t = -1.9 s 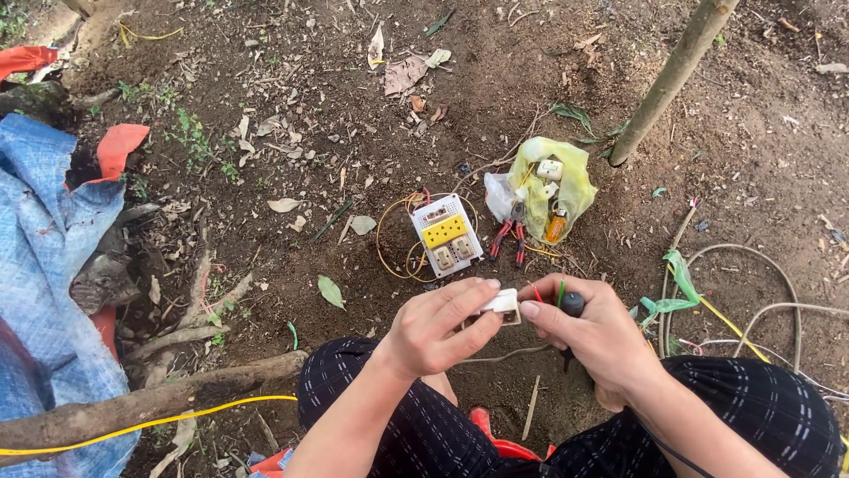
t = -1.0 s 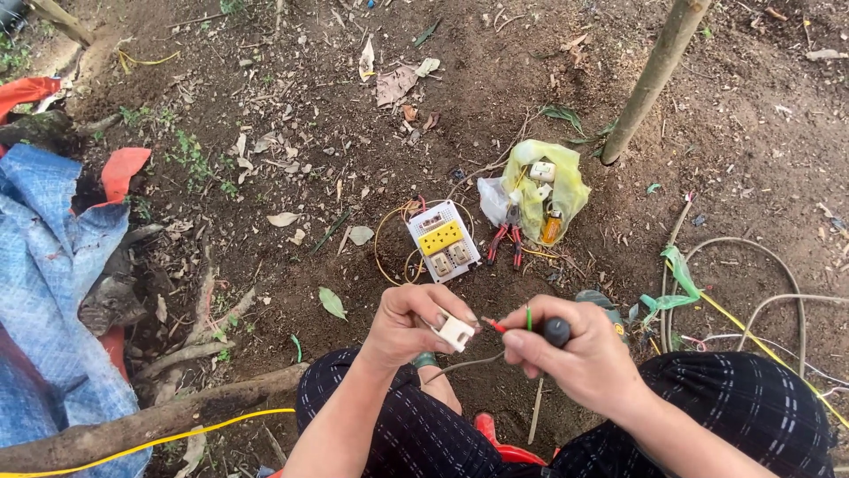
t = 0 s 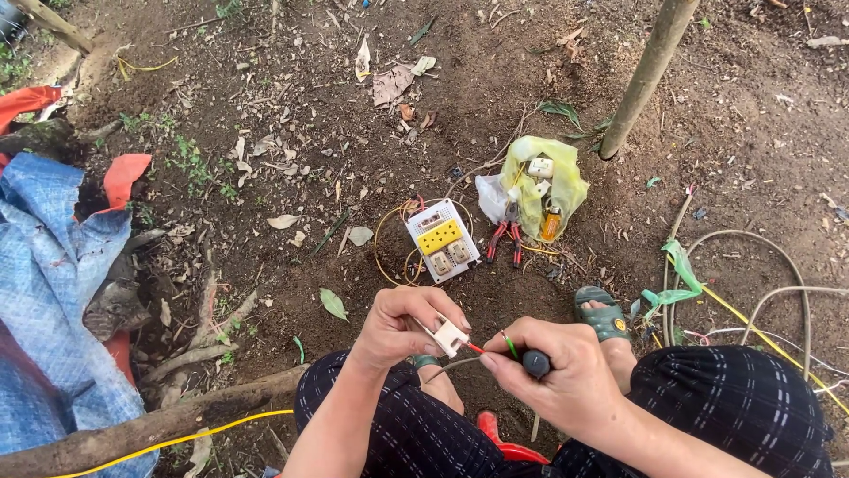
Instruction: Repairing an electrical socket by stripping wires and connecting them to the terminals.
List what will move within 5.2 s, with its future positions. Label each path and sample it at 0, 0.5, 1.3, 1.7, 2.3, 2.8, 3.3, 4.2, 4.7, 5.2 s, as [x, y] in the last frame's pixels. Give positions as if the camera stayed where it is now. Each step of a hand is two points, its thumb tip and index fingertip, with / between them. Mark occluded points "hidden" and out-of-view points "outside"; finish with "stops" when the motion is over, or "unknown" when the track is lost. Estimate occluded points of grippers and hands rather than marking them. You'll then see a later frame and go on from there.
white plastic socket housing: [447, 336] [450, 337] [451, 337] [451, 338] [451, 338] [455, 339] [456, 340] [457, 342] [448, 330] [478, 310]
black-handled screwdriver: [535, 362] [530, 371] [522, 376] [521, 376] [518, 375] [515, 378] [519, 375] [518, 383] [535, 358] [556, 333]
grey cable with red and green wire ends: [492, 351] [489, 352] [485, 352] [484, 351] [483, 350] [481, 350] [485, 350] [486, 355] [499, 337] [521, 319]
left hand: [436, 354]/[433, 333] [442, 354]/[439, 336] [442, 356]/[441, 337] [440, 355]/[438, 337] [438, 356]/[439, 335] [441, 357]/[442, 336] [440, 355]/[447, 335] [443, 350]/[443, 342] [438, 345]/[433, 317] [471, 320]/[472, 317]
right hand: [491, 361]/[494, 359] [490, 364]/[495, 360] [487, 363]/[489, 358] [487, 363]/[489, 358] [489, 363]/[489, 358] [489, 361]/[485, 350] [499, 363]/[496, 349] [495, 367]/[493, 361] [499, 346]/[496, 340] [517, 327]/[515, 329]

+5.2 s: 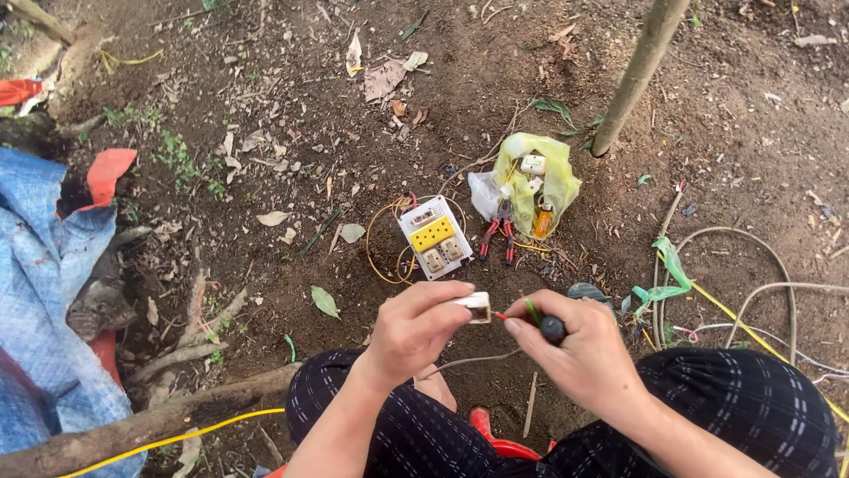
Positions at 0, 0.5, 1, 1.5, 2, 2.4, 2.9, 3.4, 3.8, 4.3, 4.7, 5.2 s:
white plastic socket housing: [474, 308] [477, 306] [480, 306] [482, 306] [478, 308] [480, 307] [481, 307] [462, 324] [455, 329] [459, 332] [459, 335] [459, 347]
black-handled screwdriver: [552, 329] [568, 328] [573, 327] [574, 328] [576, 326] [576, 327] [578, 327] [564, 350] [539, 358] [534, 365] [530, 368] [537, 319]
grey cable with red and green wire ends: [516, 316] [531, 316] [535, 313] [536, 314] [538, 312] [538, 312] [539, 312] [523, 333] [498, 339] [494, 344] [490, 347] [497, 308]
left hand: [466, 318]/[468, 314] [468, 321]/[474, 312] [469, 321]/[470, 313] [472, 321]/[474, 315] [470, 324]/[477, 314] [472, 321]/[475, 313] [472, 323]/[481, 311] [449, 340]/[451, 310] [444, 344]/[448, 321] [446, 345]/[451, 324] [446, 347]/[449, 330] [446, 363]/[449, 341]
right hand: [512, 324]/[511, 326] [528, 328]/[524, 325] [534, 326]/[529, 323] [535, 327]/[530, 324] [535, 326]/[530, 324] [535, 326]/[530, 324] [537, 325]/[533, 325] [513, 343]/[511, 343] [503, 348]/[497, 342] [502, 355]/[499, 351] [500, 359]/[497, 354] [498, 318]/[494, 312]

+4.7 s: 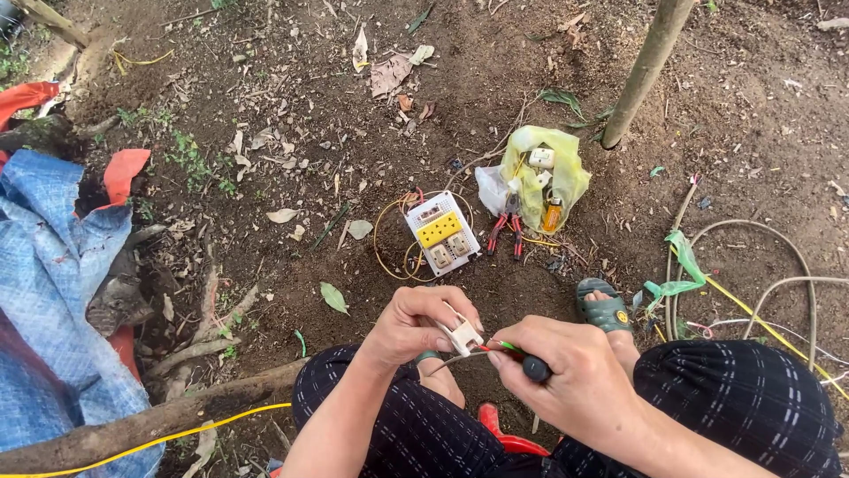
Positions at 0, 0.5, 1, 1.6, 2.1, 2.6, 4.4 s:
white plastic socket housing: [463, 335] [462, 347] [495, 361] [504, 373] [484, 335] [412, 335] hidden
black-handled screwdriver: [535, 369] [543, 318] [548, 299] [550, 291] [560, 322] [644, 161] [534, 290]
grey cable with red and green wire ends: [494, 348] [502, 307] [506, 293] [506, 290] [481, 282] [413, 285] [365, 379]
short yellow wire: [541, 242] [541, 242] [541, 242] [541, 242] [541, 242] [541, 242] [527, 262]
left hand: [450, 347]/[453, 330] [450, 363]/[452, 341] [476, 371]/[483, 356] [488, 385]/[498, 373] [470, 348]/[472, 331] [408, 344]/[404, 335] [335, 369]/[354, 398]
right hand: [505, 360]/[501, 354] [503, 318]/[499, 312] [500, 303]/[497, 303] [499, 303]/[497, 298] [512, 333]/[494, 298] [608, 157]/[605, 151] [545, 254]/[545, 258]

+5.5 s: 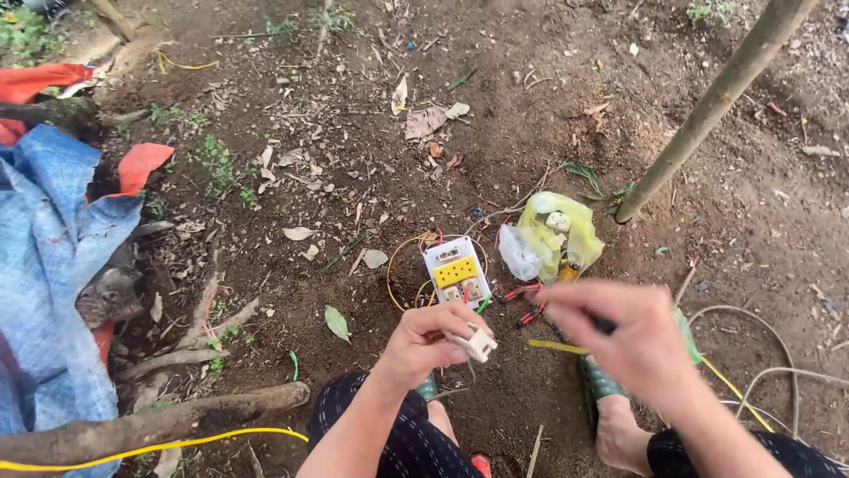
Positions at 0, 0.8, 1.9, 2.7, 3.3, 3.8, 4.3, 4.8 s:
white plastic socket housing: [475, 344] [481, 362] [483, 368] [487, 368] [486, 369] [486, 370] stops
black-handled screwdriver: [604, 324] [555, 406] [558, 398] [556, 402] [555, 399] [553, 402] stops
grey cable with red and green wire ends: [472, 303] [487, 323] [489, 325] stops
short yellow wire: [557, 347] hidden [530, 459] [533, 442] [537, 449] [546, 455] [547, 455] [558, 464]
left hand: [466, 356]/[469, 336] [471, 377]/[476, 360] [473, 381]/[477, 363] [477, 380]/[481, 364] [475, 382]/[479, 366] [475, 383]/[480, 366] [477, 383]/[481, 367] [478, 387]/[484, 371]
right hand: [559, 312]/[547, 296] [524, 383]/[513, 374] [519, 391]/[509, 379] [520, 393]/[511, 380] [521, 393]/[514, 383] [521, 394]/[515, 384] [520, 393]/[517, 384] [524, 394]/[518, 390]

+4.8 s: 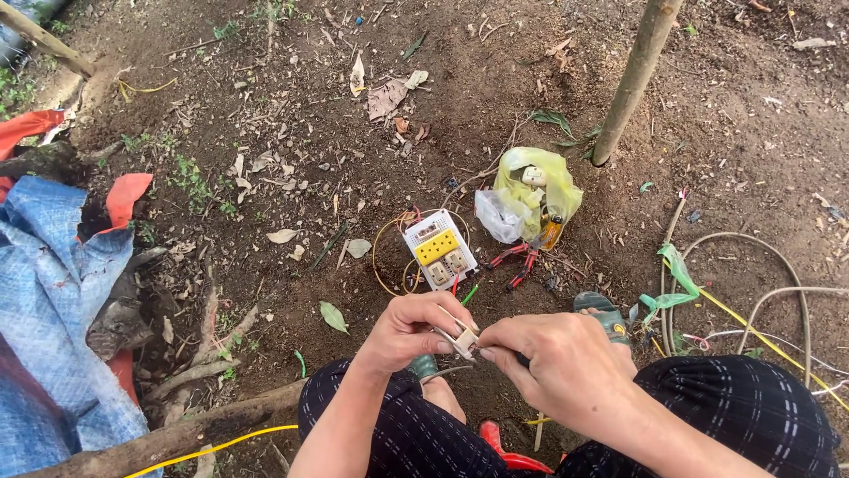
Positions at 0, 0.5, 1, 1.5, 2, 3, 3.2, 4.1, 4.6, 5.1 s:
short yellow wire: [536, 421] [538, 421] [539, 427] [540, 432] [540, 437] [541, 436] [546, 438] [584, 448] [587, 443] [589, 437]
right hand: [498, 354]/[492, 352] [494, 349]/[489, 343] [493, 357]/[490, 351] [482, 364]/[486, 356] [482, 365]/[482, 363] [483, 364]/[483, 361] [483, 363]/[485, 362] [488, 361]/[494, 363] [486, 348]/[506, 355] [491, 354]/[504, 360]

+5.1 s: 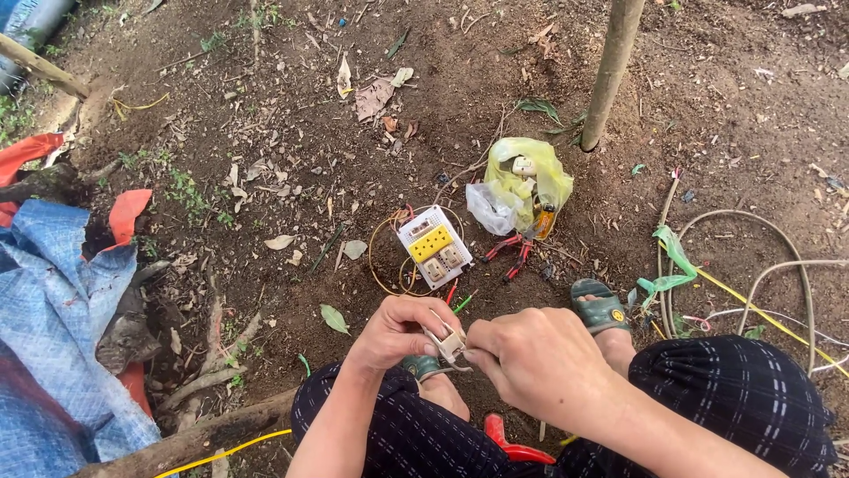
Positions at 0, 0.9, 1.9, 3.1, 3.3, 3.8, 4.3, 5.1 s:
white plastic socket housing: [448, 344] [447, 345] [447, 329] [452, 320] [450, 311] [462, 321] [465, 323] [478, 364]
black-handled screwdriver: hidden hidden hidden [591, 226] [627, 174] [558, 309] [557, 315] [525, 308]
grey cable with red and green wire ends: [455, 299] [457, 302] [453, 292] [447, 282] [440, 278] [429, 285] [422, 288] [483, 299]
short yellow wire: [569, 439] [587, 455] [611, 374] [552, 243] [563, 196] [591, 238] stops
left hand: [437, 355]/[441, 338] [435, 357]/[440, 342] [436, 342]/[441, 324] [446, 334]/[447, 312] [447, 325]/[441, 304] [464, 324]/[442, 312] [470, 331]/[446, 320] [476, 375]/[464, 348]
right hand: [480, 354]/[494, 360] [475, 353]/[480, 355] [479, 340]/[490, 342] [549, 224]/[548, 213] [594, 167]/[613, 121] [531, 325]/[516, 292] [526, 333]/[515, 304] [493, 300]/[489, 314]

